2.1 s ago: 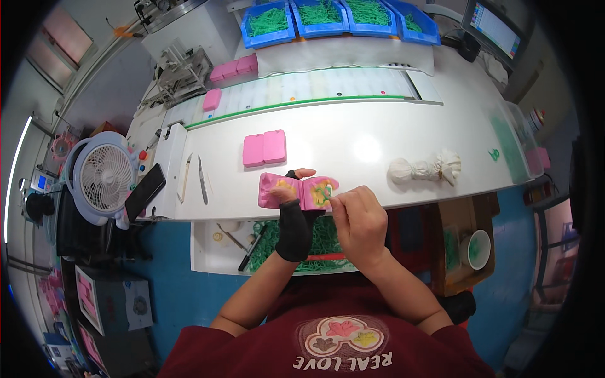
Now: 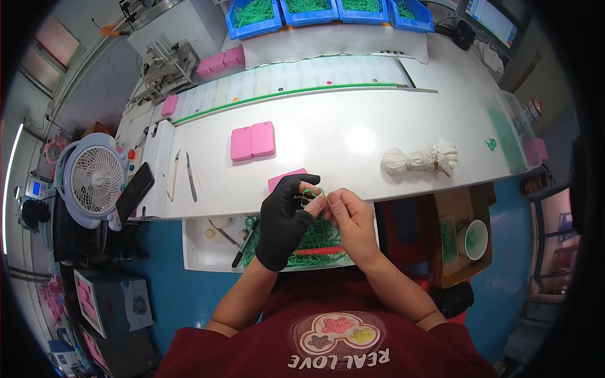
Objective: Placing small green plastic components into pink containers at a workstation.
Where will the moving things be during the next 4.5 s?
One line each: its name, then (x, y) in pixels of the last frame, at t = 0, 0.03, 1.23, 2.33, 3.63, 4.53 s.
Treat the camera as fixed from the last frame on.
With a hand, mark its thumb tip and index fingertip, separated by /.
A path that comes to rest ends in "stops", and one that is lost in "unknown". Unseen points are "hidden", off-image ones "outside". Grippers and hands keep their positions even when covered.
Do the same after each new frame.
pink rubber mold: (285, 180) (285, 180) (285, 180) (285, 180) (298, 189) (274, 186)
small green looped plastic piece: (311, 195) (311, 195) (310, 196) (313, 205) (345, 188) (352, 211)
left hand: (320, 201)/(317, 190) (320, 201)/(316, 190) (310, 196)/(312, 191) (316, 212)/(312, 202) (324, 217)/(304, 169) (281, 202)/(262, 155)
right hand: (330, 195)/(323, 209) (329, 195)/(322, 209) (326, 204)/(321, 203) (324, 218)/(320, 217) (351, 202)/(352, 204) (358, 223)/(360, 223)

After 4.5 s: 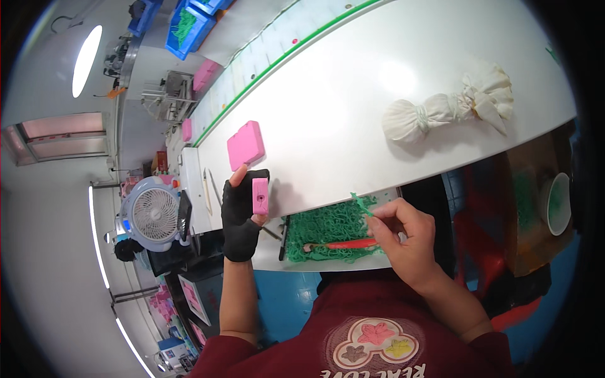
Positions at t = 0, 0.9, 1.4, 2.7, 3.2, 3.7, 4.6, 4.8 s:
pink rubber mold: (260, 197) (279, 192) stops
small green looped plastic piece: (361, 204) (342, 226) (324, 236) (325, 241) (326, 240) (329, 239) stops
left hand: (269, 213)/(244, 166) (283, 207)/(265, 173) (335, 255)/(324, 221) (326, 248)/(324, 237) stops
right hand: (370, 220)/(374, 219) (352, 242)/(357, 239) (338, 248)/(340, 243) (336, 251)/(337, 247) (337, 249)/(338, 245) (337, 245)/(340, 242) stops

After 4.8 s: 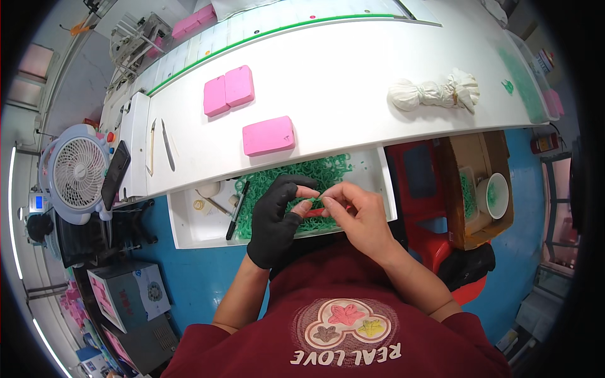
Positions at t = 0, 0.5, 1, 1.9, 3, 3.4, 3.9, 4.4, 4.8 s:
left hand: (308, 207)/(312, 197) (304, 205)/(306, 195) (303, 204)/(306, 195) (313, 204)/(317, 194) (313, 207)/(310, 195) (316, 209)/(311, 194) (310, 202)/(301, 176) (307, 205)/(309, 198) (309, 208)/(311, 202)

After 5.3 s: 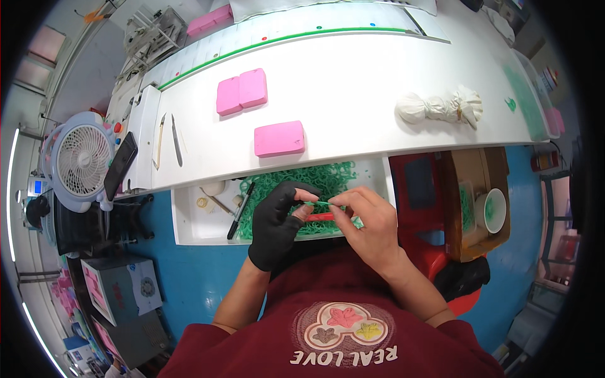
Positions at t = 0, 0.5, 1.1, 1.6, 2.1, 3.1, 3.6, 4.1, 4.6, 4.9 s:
small green looped plastic piece: (318, 203) (319, 203) (323, 191) (325, 190) (324, 191) (322, 194) (320, 197) stops
left hand: (308, 209)/(312, 201) (309, 210)/(313, 202) (299, 196)/(302, 182) (309, 205)/(315, 196) (309, 208)/(315, 199) (315, 213)/(317, 203) (319, 215)/(316, 189) (319, 215)/(316, 188) (319, 217)/(315, 186) (312, 211)/(306, 183)
right hand: (335, 209)/(337, 203) (334, 208)/(335, 202) (333, 207)/(332, 209) (333, 206)/(332, 209) (333, 207)/(333, 211) (332, 209)/(332, 212) (329, 210)/(327, 212) (328, 210)/(327, 214) (328, 211)/(326, 214) (331, 210)/(322, 217)

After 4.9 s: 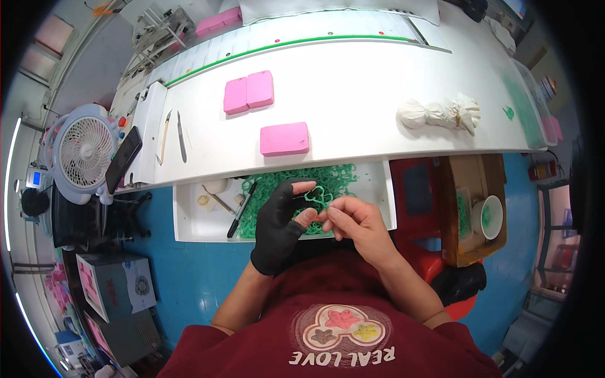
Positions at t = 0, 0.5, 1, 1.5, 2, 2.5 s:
small green looped plastic piece: (319, 198) (318, 202) (319, 208) (323, 207) (319, 210) (326, 198)
left hand: (313, 211)/(309, 183) (314, 217)/(312, 193) (314, 221)/(316, 200) (320, 225)/(320, 203) (318, 226)/(320, 216) (325, 209)/(323, 201)
right hand: (332, 210)/(324, 217) (333, 215)/(322, 223) (331, 220)/(323, 227) (333, 222)/(327, 227) (330, 225)/(331, 225) (336, 213)/(339, 216)

